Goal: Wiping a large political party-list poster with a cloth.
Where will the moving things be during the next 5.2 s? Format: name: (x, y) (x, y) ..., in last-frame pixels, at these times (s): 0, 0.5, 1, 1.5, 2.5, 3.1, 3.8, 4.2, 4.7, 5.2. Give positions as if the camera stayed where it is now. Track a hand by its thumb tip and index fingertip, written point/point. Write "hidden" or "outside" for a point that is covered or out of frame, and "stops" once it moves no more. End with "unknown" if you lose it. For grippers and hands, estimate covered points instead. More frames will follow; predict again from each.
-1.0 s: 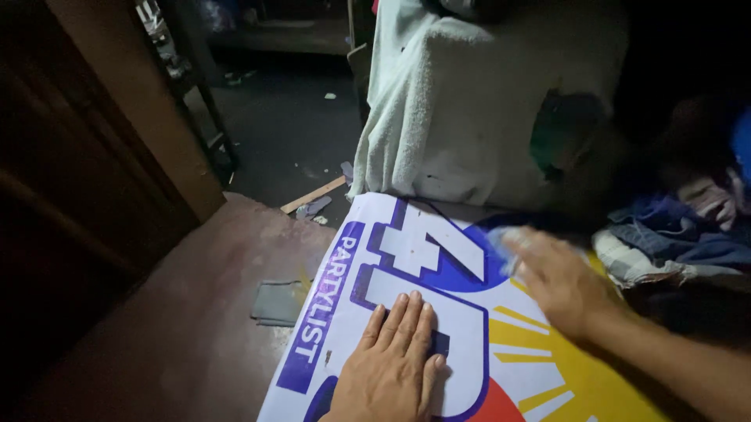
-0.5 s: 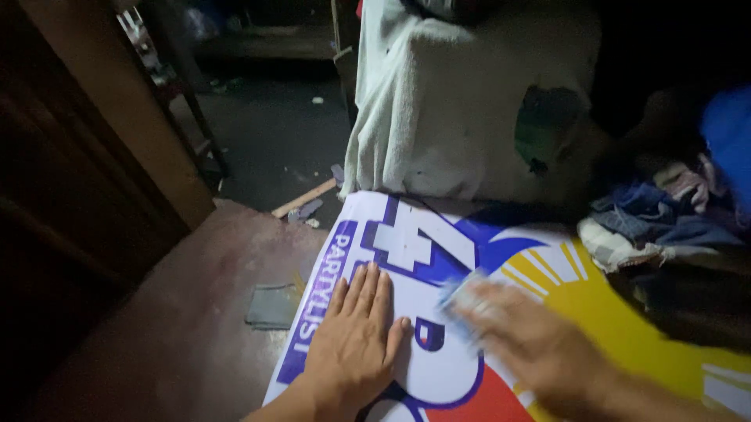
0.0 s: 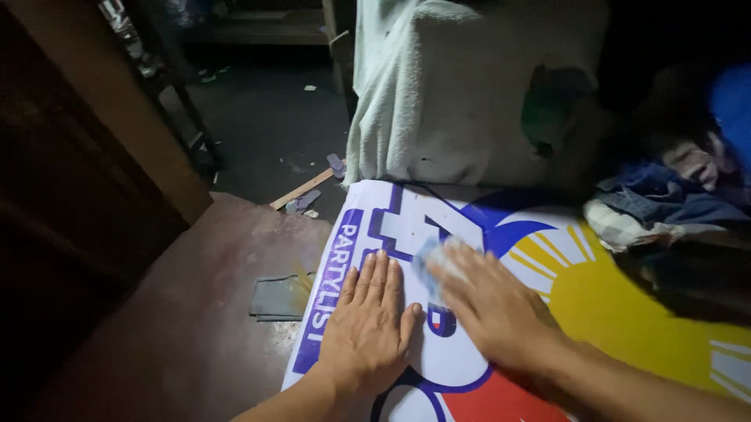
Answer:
small light blue cloth: (432, 267) (437, 231) (445, 206) (390, 213) (461, 211) (397, 227) (503, 233) (519, 292) (524, 364) (509, 384)
right hand: (452, 287)/(438, 250) (443, 253)/(434, 224) (449, 223)/(440, 197) (399, 224)/(389, 196) (467, 232)/(459, 199) (419, 253)/(398, 227) (503, 257)/(497, 225) (543, 328)/(522, 291) (549, 414)/(522, 358) outside/(507, 392)

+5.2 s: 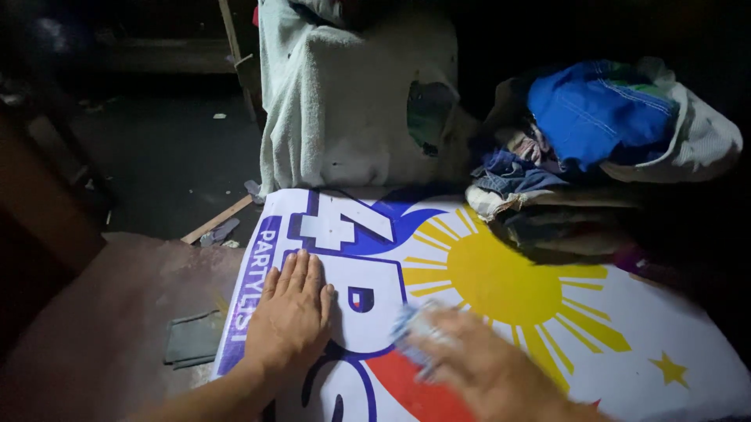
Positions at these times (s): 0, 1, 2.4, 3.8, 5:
small light blue cloth: (415, 335) (381, 320) (457, 256) (366, 317) (382, 305)
right hand: (438, 377)/(414, 342) (404, 348)/(390, 307) (458, 281)/(450, 250) (385, 350)/(364, 312) (397, 341)/(376, 304)

